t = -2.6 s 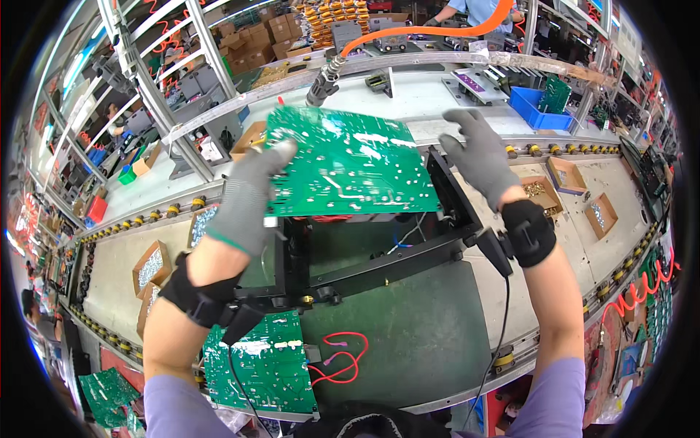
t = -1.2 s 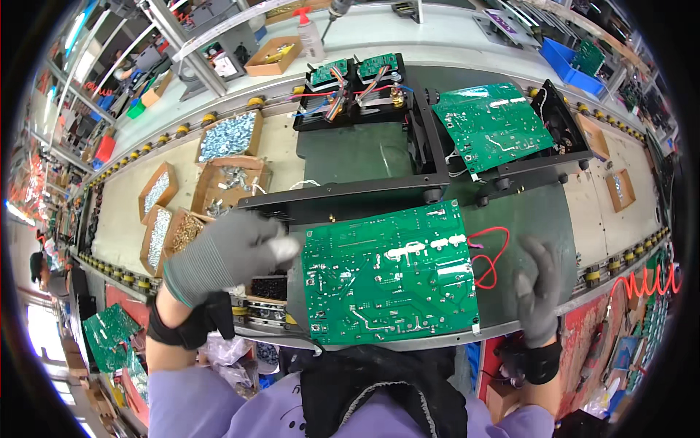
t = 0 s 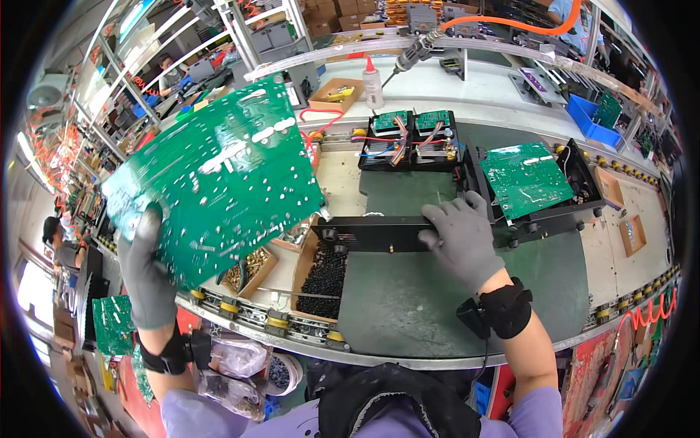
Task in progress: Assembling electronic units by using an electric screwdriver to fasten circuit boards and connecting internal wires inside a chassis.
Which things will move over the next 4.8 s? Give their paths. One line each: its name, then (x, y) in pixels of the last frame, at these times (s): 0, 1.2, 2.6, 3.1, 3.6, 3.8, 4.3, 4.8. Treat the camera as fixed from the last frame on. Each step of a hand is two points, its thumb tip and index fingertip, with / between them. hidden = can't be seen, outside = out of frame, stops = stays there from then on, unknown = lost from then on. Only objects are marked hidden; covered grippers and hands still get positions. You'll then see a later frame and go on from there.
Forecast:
large green circuit board: (219, 181) (419, 200) (430, 200) stops
black metal chassis panel: (399, 233) (435, 255) (455, 256) stops
red and silver power screwdriver: hidden hidden (592, 386) (567, 376) (461, 362) (455, 360) (460, 363) (494, 355)
left hand: (146, 215)/(163, 196) (389, 181)/(377, 193) (296, 249)/(299, 247) (392, 321)/(403, 310) (407, 319)/(416, 310) (403, 318)/(410, 310) (410, 317)/(421, 299) (390, 217)/(398, 230)
right hand: (428, 229)/(431, 210) (494, 255)/(499, 232) (599, 392)/(608, 375) (571, 382)/(581, 371) (447, 388)/(472, 359) (439, 385)/(464, 356) (446, 389)/(468, 361) (483, 379)/(491, 353)

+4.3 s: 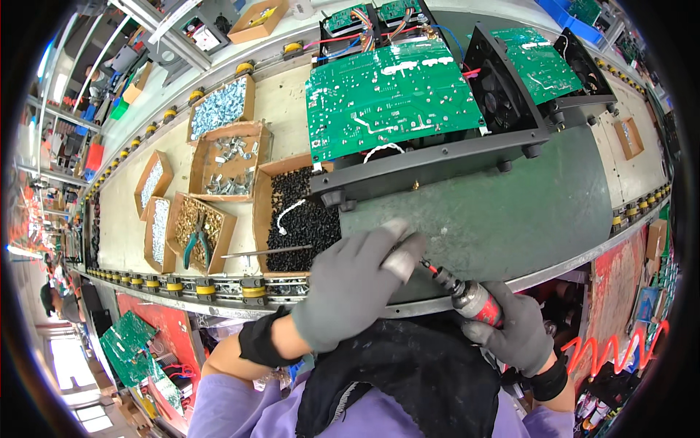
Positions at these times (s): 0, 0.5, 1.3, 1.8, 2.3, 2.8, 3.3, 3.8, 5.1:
large green circuit board: (390, 99) (397, 101) (446, 109) (443, 109) (447, 112) (459, 117) (458, 104) stops
black metal chassis panel: (437, 162) (437, 162) (437, 162) (437, 162) (437, 162) (437, 162) (511, 160) (517, 156) (517, 156)
red and silver power screwdriver: (472, 299) (513, 287) (493, 308) (491, 306) (494, 303) (496, 308) (502, 309) (487, 292) (571, 259)
left hand: (397, 257)/(407, 233) (342, 130)/(358, 144) (444, 141)/(457, 145) (447, 150)/(456, 145) (455, 153)/(460, 147) (460, 164)/(468, 150) (453, 139)/(458, 144) (395, 221)/(397, 224) (514, 125)/(491, 124)
right hand: (462, 335)/(481, 294) (506, 324)/(507, 282) (464, 356)/(494, 299) (463, 355)/(488, 300) (463, 351)/(492, 296) (465, 353)/(500, 298) (468, 352)/(508, 293) (465, 338)/(494, 281) (555, 293)/(563, 254)

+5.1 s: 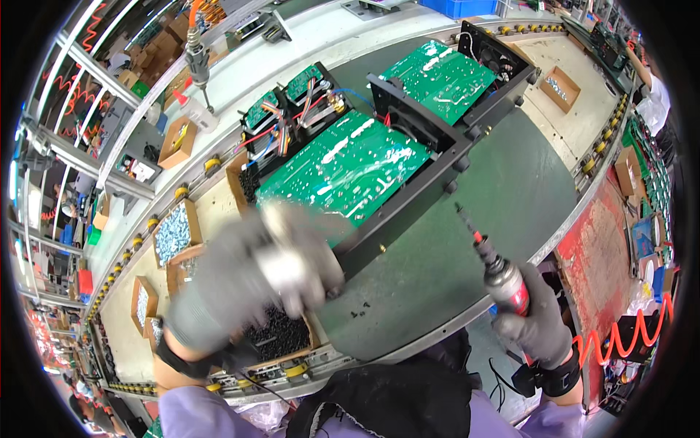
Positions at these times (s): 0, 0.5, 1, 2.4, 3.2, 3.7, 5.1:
large green circuit board: (342, 173) (344, 194) (336, 183) (333, 171) (220, 253) stops
red and silver power screwdriver: (504, 283) (518, 248) (526, 241) (527, 233) (529, 236) (444, 317) (463, 295)
left hand: (317, 256)/(337, 227) (335, 144)/(329, 164) (331, 141)/(324, 144) (329, 135)/(327, 130) (309, 123)/(303, 112) (299, 313)/(297, 315) (367, 318)/(367, 308)
right hand: (485, 329)/(498, 277) (501, 284)/(520, 245) (501, 278)/(532, 235) (506, 273)/(536, 223) (503, 283)/(540, 214) (449, 351)/(448, 300) (459, 333)/(466, 276)

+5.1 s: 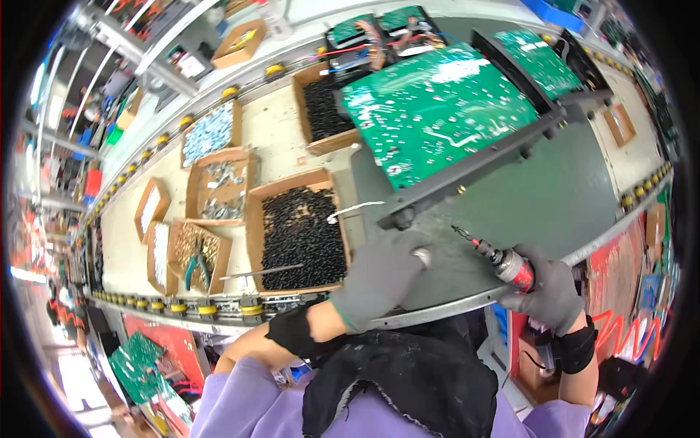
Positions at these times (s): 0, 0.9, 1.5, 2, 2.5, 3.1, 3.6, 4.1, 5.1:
large green circuit board: (539, 62) (539, 62) (539, 62) (539, 62) (417, 78) (427, 84) (435, 75) (429, 72) (447, 83)
black metal chassis panel: (585, 99) (585, 99) (585, 99) (527, 112) (554, 108) stops
black metal chassis panel: (481, 164) (481, 164) (481, 164) (481, 164) (481, 164) (481, 164) (481, 164) (261, 152) (318, 148)
red and silver power screwdriver: (511, 267) (472, 270) (536, 256) (564, 257) (573, 243) (566, 255) (562, 261) stops
left hand: (416, 265)/(418, 253) (384, 297)/(391, 288) (410, 238)/(412, 222) (475, 168)/(472, 134) (419, 45)/(386, 41) (422, 33)/(392, 64) (439, 51)/(422, 34) (389, 160)/(362, 144) (398, 71)/(384, 86)
right hand: (497, 305)/(517, 249) (465, 310)/(476, 256) (525, 288)/(526, 249) (560, 289)/(553, 250) (569, 270)/(562, 236) (562, 285)/(557, 249) (558, 293)/(554, 252) (563, 297)/(552, 256) (557, 300)/(552, 256)

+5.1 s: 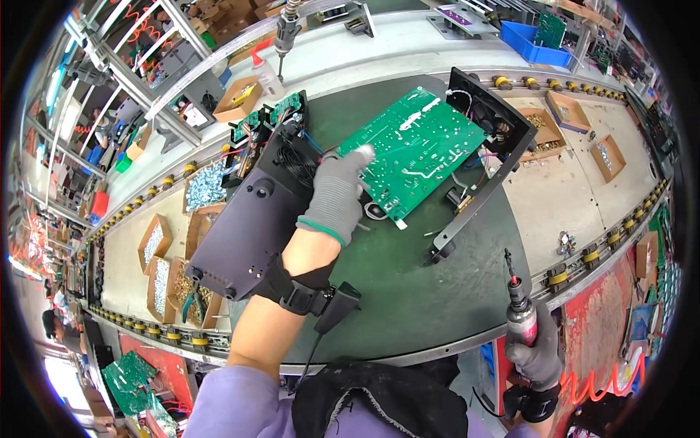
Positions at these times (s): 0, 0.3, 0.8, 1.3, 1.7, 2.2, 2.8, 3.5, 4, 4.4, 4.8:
large green circuit board: (410, 153) (420, 149) (438, 157) (449, 149) (455, 146) (464, 151) (458, 154) (458, 154) (458, 154) (458, 154) (463, 151)
black metal chassis panel: (495, 181) (495, 181) (495, 181) (495, 181) (495, 181) (495, 181) (495, 181) (495, 181) (495, 181) (495, 181) (513, 176)
red and silver power screwdriver: (521, 316) (521, 319) (514, 298) (525, 291) (530, 291) (532, 287) (476, 307) (438, 326) (471, 326) (563, 248) (565, 218)
left hand: (365, 144)/(355, 157) (408, 181)/(366, 172) (426, 173)/(428, 172) (448, 160)/(452, 162) (457, 160)/(461, 162) (462, 165)/(469, 169) (396, 307)/(399, 296) (375, 249)/(388, 262) (441, 253)/(442, 245) (405, 159)/(383, 142) (425, 170)/(430, 161)
right hand: (508, 356)/(516, 310) (503, 356)/(518, 310) (493, 330)/(514, 288) (506, 323)/(527, 283) (511, 321)/(533, 280) (516, 320)/(548, 271) (468, 335)/(487, 295) (422, 356)/(443, 313) (447, 363)/(470, 311) (547, 272)/(559, 249) (555, 234)/(564, 224)

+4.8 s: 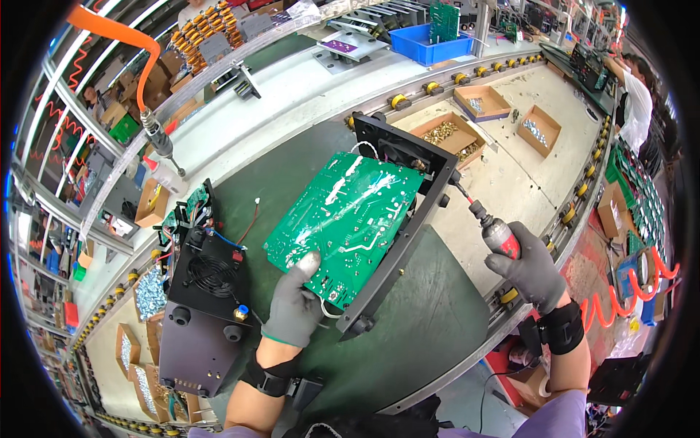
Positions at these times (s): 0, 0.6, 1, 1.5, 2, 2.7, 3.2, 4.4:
large green circuit board: (345, 224) (325, 221) (322, 215) (313, 223) (290, 221) (282, 242) (264, 278) (416, 278)
large green circuit board: hidden hidden hidden hidden hidden (175, 310) (175, 310) (180, 295)
black metal chassis panel: (407, 235) (413, 235) (421, 237) (435, 246) (444, 246) (445, 237) (442, 215) (397, 250)
black metal chassis panel: (202, 339) (202, 339) (202, 339) (202, 339) (202, 339) (202, 339) (202, 339) (218, 324)
red and silver power screwdriver: (498, 235) (511, 216) (515, 219) (524, 224) (521, 211) (566, 252) hidden (581, 296)
left hand: (311, 256)/(322, 236) (311, 265)/(321, 235) (320, 269)/(322, 233) (326, 271)/(328, 238) (325, 268)/(328, 239) (296, 280)/(329, 262) (238, 390)/(225, 366) (192, 351)/(168, 327)
right hand: (488, 261)/(499, 240) (506, 247)/(520, 209) (509, 252)/(522, 213) (516, 254)/(527, 216) (517, 238)/(526, 197) (555, 270)/(574, 252) (501, 223)/(507, 195) (509, 313)/(507, 275)

